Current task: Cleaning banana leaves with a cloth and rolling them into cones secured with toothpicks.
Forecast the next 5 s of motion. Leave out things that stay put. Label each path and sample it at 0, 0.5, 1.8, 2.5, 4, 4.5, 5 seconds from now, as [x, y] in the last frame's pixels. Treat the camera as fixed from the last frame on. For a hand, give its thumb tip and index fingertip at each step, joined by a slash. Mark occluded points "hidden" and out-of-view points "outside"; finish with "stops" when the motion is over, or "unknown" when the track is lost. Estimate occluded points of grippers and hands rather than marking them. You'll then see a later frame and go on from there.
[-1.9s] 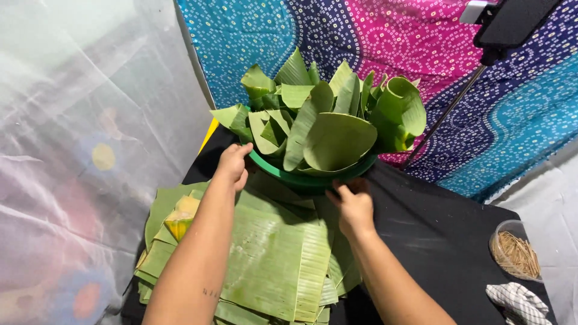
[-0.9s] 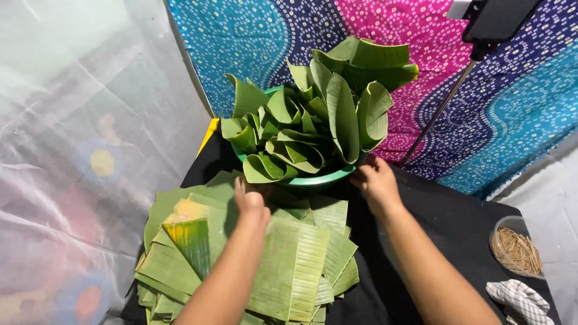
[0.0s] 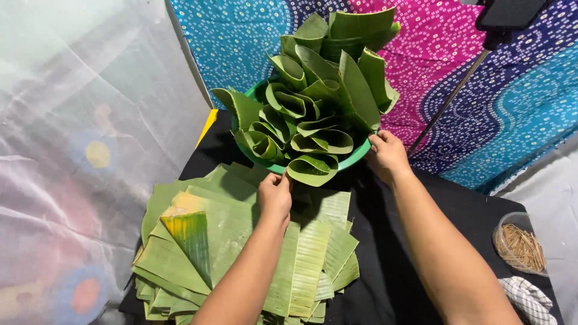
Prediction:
green basin of rolled banana leaves: [305, 125] [310, 139] stops
banana leaf sheet with yellow end: [226, 246] [226, 246] [217, 267] outside outside [474, 324] outside
white checkered cloth: [528, 300] [528, 300] [528, 300] hidden [446, 279] [423, 295] [415, 289]
left hand: [290, 170]/[292, 182] [281, 194]/[279, 193] [180, 235]/[166, 215] [363, 280]/[367, 255] [385, 300]/[377, 273] stops
right hand: [362, 138]/[364, 138] [372, 189]/[370, 187] [300, 258]/[299, 236] [528, 308]/[531, 284] [477, 310]/[505, 283] [446, 307]/[443, 276] [420, 276]/[419, 258]

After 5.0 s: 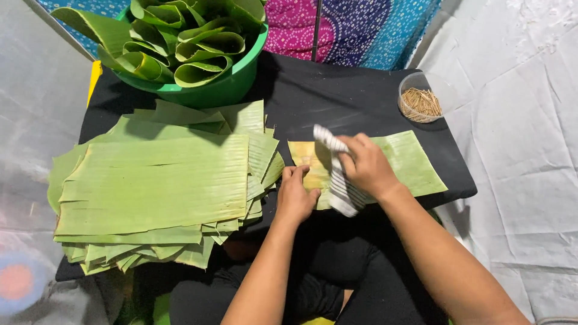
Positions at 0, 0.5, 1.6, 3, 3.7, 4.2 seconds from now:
banana leaf sheet with yellow end: [384, 165] [370, 168] [369, 170] [365, 174] stops
white checkered cloth: [340, 173] [313, 160] [311, 159] [405, 163] [323, 155] [430, 155]
left hand: [317, 192]/[306, 169] [305, 180]/[304, 171] [302, 183]/[300, 181] stops
right hand: [339, 159]/[335, 144] [309, 171]/[301, 158] [306, 179]/[299, 168] [400, 169]/[386, 154] [313, 180]/[303, 166] [421, 159]/[408, 148]

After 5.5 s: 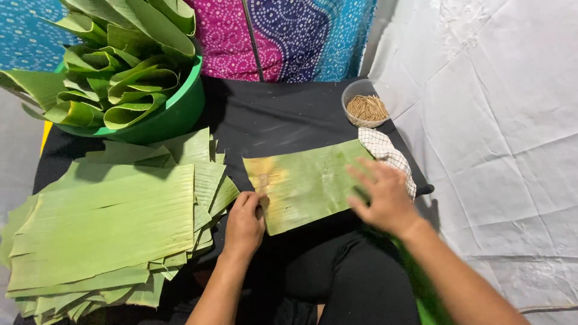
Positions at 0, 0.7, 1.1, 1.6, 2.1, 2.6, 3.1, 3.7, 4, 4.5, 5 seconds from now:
banana leaf sheet with yellow end: [321, 183] [309, 193] [319, 174] [312, 186] [317, 186] [327, 178] [318, 180] [325, 175] [319, 180] [318, 183] [323, 178]
white checkered cloth: [388, 158] [388, 158] [388, 158] [388, 158] [367, 167] [244, 199] [333, 168] [254, 192] [317, 175] [331, 157] [308, 181]
left hand: [257, 210]/[267, 200] [289, 193]/[285, 197] [229, 172]/[231, 174] [258, 196]/[249, 191] [256, 190]/[254, 188] [262, 190]/[260, 195] stops
right hand: [349, 199]/[345, 172] [320, 224]/[321, 209] [400, 171]/[406, 155] [347, 151]/[353, 135] [401, 154]/[396, 138] [278, 183]/[267, 169] [358, 163]/[349, 154] [280, 195]/[262, 181] [336, 176]/[316, 162] [364, 161]/[347, 143] [328, 180]/[309, 170]

